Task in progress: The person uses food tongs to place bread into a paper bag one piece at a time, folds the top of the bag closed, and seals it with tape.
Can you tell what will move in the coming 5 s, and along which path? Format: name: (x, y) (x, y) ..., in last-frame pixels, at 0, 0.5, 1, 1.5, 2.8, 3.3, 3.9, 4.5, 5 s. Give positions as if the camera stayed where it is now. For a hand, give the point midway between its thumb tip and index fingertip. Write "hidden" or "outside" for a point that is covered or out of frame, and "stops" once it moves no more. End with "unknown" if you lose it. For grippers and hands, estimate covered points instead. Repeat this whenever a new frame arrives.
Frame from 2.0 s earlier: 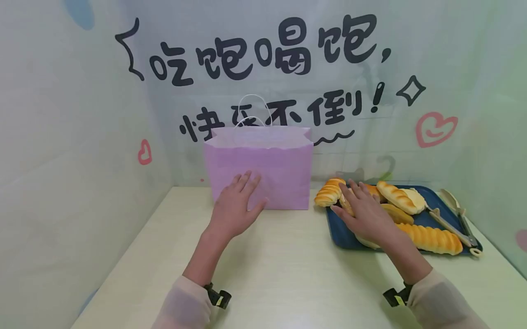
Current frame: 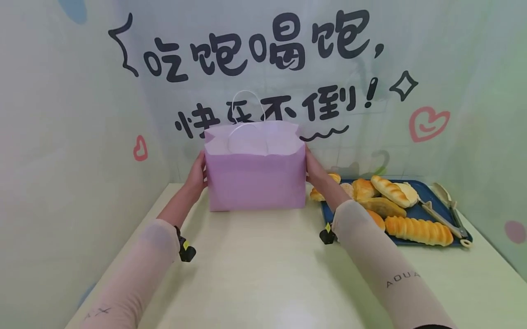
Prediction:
purple paper bag: (256, 169) (251, 188) (256, 209) (253, 213) stops
cream-tipped food tongs: (445, 212) (445, 212) (445, 212) (445, 212) hidden (441, 203) (449, 194) (422, 176) (403, 193)
left hand: (205, 150) (192, 172) (187, 190) (179, 183) (207, 178) stops
right hand: (296, 145) (296, 164) (309, 183) (314, 179) unknown

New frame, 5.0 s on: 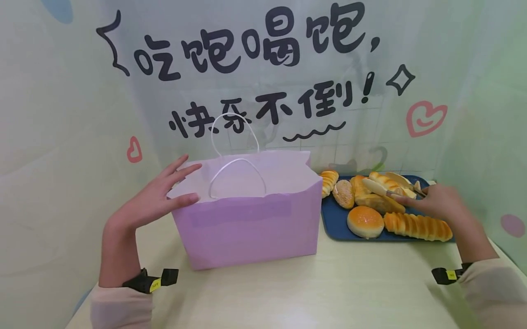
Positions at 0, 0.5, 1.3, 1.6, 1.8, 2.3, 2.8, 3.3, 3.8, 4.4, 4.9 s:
cream-tipped food tongs: (402, 190) (405, 191) (407, 186) (401, 176) (395, 168) (372, 155) (355, 152) (325, 158) (312, 161) (320, 155) (358, 143)
scored oblong bread loaf: (390, 182) (388, 182) (389, 178) (380, 166) (372, 156) (346, 138) (326, 133) (293, 139) (277, 142) hidden hidden
right hand: (402, 201) (403, 203) (404, 194) (400, 179) (395, 173) (371, 161) (354, 160) (327, 165) (313, 169) (324, 164) (357, 155)

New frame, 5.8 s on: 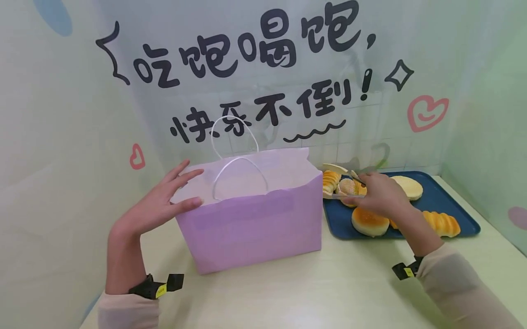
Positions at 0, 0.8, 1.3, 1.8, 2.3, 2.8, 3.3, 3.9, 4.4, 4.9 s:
cream-tipped food tongs: (344, 186) (340, 191) (342, 188) (345, 183) (354, 170) (364, 148) (334, 156) (289, 174) (287, 170) (293, 171)
small ridged croissant: (330, 181) (328, 183) (327, 182) (328, 178) (330, 165) (327, 133) (273, 133) (230, 158) (228, 163) (223, 165)
right hand: (343, 187) (341, 196) (344, 197) (346, 186) (355, 173) (363, 158) (342, 168) (302, 184) (299, 181) (303, 179)

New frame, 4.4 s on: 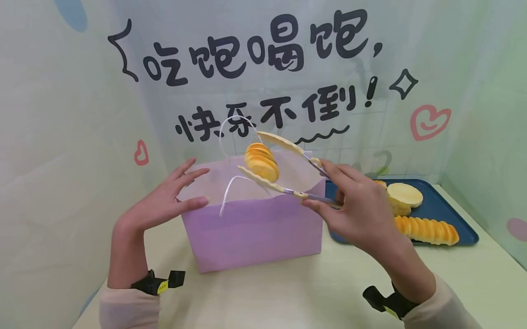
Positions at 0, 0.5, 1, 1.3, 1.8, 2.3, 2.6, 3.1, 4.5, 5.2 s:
cream-tipped food tongs: (294, 172) (300, 173) (302, 169) (311, 163) (328, 155) (359, 151) (366, 157) (380, 171) (364, 200) (366, 200)
right hand: (305, 183) (309, 181) (313, 179) (318, 175) (334, 166) (360, 164) (366, 170) (380, 178) (366, 213) (367, 211)

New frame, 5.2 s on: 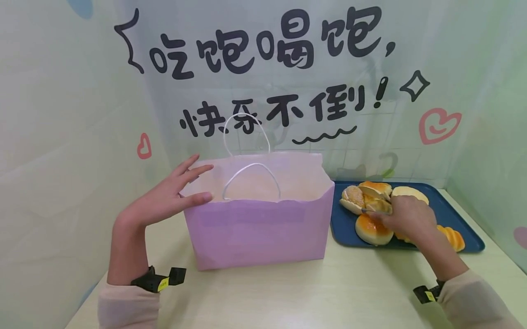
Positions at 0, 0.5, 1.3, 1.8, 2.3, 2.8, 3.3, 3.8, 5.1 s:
cream-tipped food tongs: (372, 203) (373, 191) (384, 170) (390, 164) (381, 157) (334, 162) (301, 169) (283, 173) (331, 161)
oval sesame bun: (352, 197) (351, 183) (357, 154) (362, 144) (350, 135) (298, 138) (260, 147) (241, 154) hidden
right hand: (373, 214) (371, 200) (383, 185) (391, 182) (382, 175) (339, 172) (307, 175) (292, 178) (336, 170)

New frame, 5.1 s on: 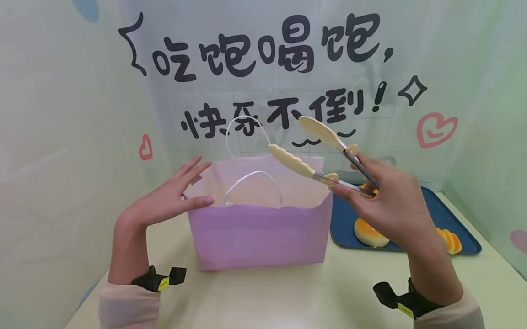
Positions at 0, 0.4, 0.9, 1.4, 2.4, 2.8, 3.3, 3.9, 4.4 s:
cream-tipped food tongs: (330, 163) (364, 163) (388, 170) (395, 174) (429, 201) (431, 203) (429, 207) (430, 201) (419, 186)
pale round flat bread: (405, 201) (405, 201) (405, 201) (405, 201) (405, 201) (405, 201) (407, 199) (410, 193) (394, 177)
right hand: (335, 172) (366, 174) (388, 179) (395, 189) (424, 214) (427, 216) (425, 216) (429, 213) (423, 201)

